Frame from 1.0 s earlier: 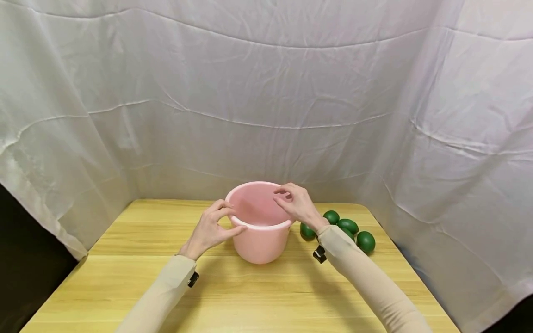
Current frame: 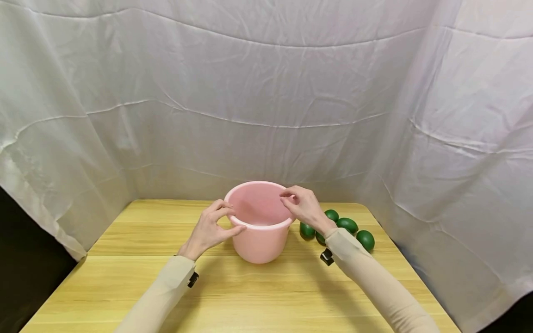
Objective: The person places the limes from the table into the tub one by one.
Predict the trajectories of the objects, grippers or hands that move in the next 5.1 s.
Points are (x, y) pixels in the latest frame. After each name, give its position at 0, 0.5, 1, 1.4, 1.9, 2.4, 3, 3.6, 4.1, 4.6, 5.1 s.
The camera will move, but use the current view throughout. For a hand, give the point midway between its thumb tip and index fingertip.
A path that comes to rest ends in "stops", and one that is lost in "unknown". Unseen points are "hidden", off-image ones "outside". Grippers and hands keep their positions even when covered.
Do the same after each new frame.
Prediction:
right hand: (282, 199) (289, 200) (299, 202) (306, 205) (312, 211) (316, 220) (319, 230) (318, 237) (317, 241) stops

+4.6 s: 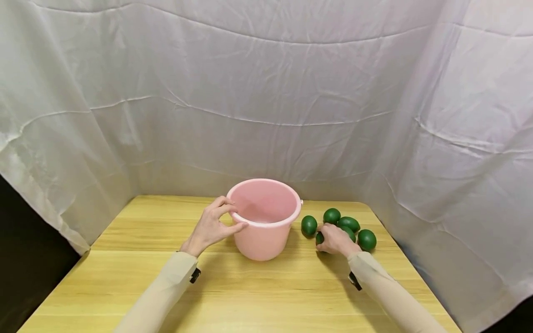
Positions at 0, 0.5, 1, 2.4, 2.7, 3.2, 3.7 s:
green lime: (322, 238) (322, 237) (322, 227) (313, 194) (304, 192) (291, 194) (281, 195)
right hand: (317, 239) (317, 240) (317, 228) (307, 190) (299, 189) (286, 193) (275, 194)

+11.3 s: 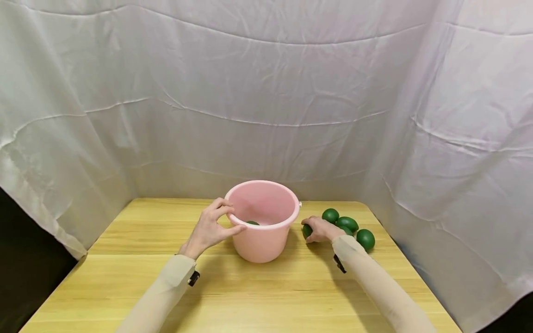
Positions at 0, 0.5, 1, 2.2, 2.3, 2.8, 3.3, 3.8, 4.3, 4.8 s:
green lime: (308, 229) (312, 224) (315, 215) (310, 192) (309, 191) (300, 187) (291, 187) (278, 192) (275, 198) (273, 201)
right hand: (305, 231) (307, 229) (310, 216) (305, 191) (304, 189) (294, 185) (285, 186) (273, 194) (269, 202) (268, 204)

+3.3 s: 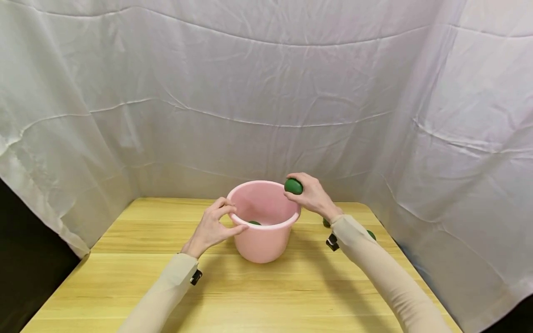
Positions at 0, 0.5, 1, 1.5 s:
green lime: (293, 187) (280, 192) (277, 198) (275, 201)
right hand: (287, 186) (275, 194) (271, 202) (270, 204)

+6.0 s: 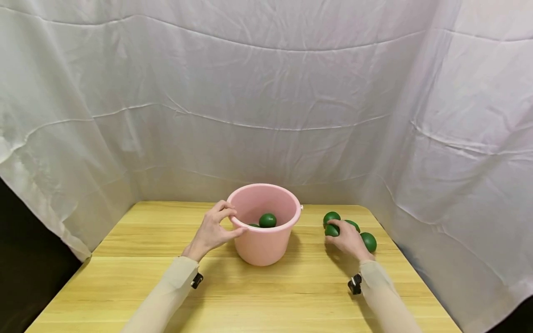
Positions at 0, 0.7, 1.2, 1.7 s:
green lime: (332, 231) (325, 211) (307, 203) (292, 203)
right hand: (329, 228) (321, 207) (303, 199) (287, 200)

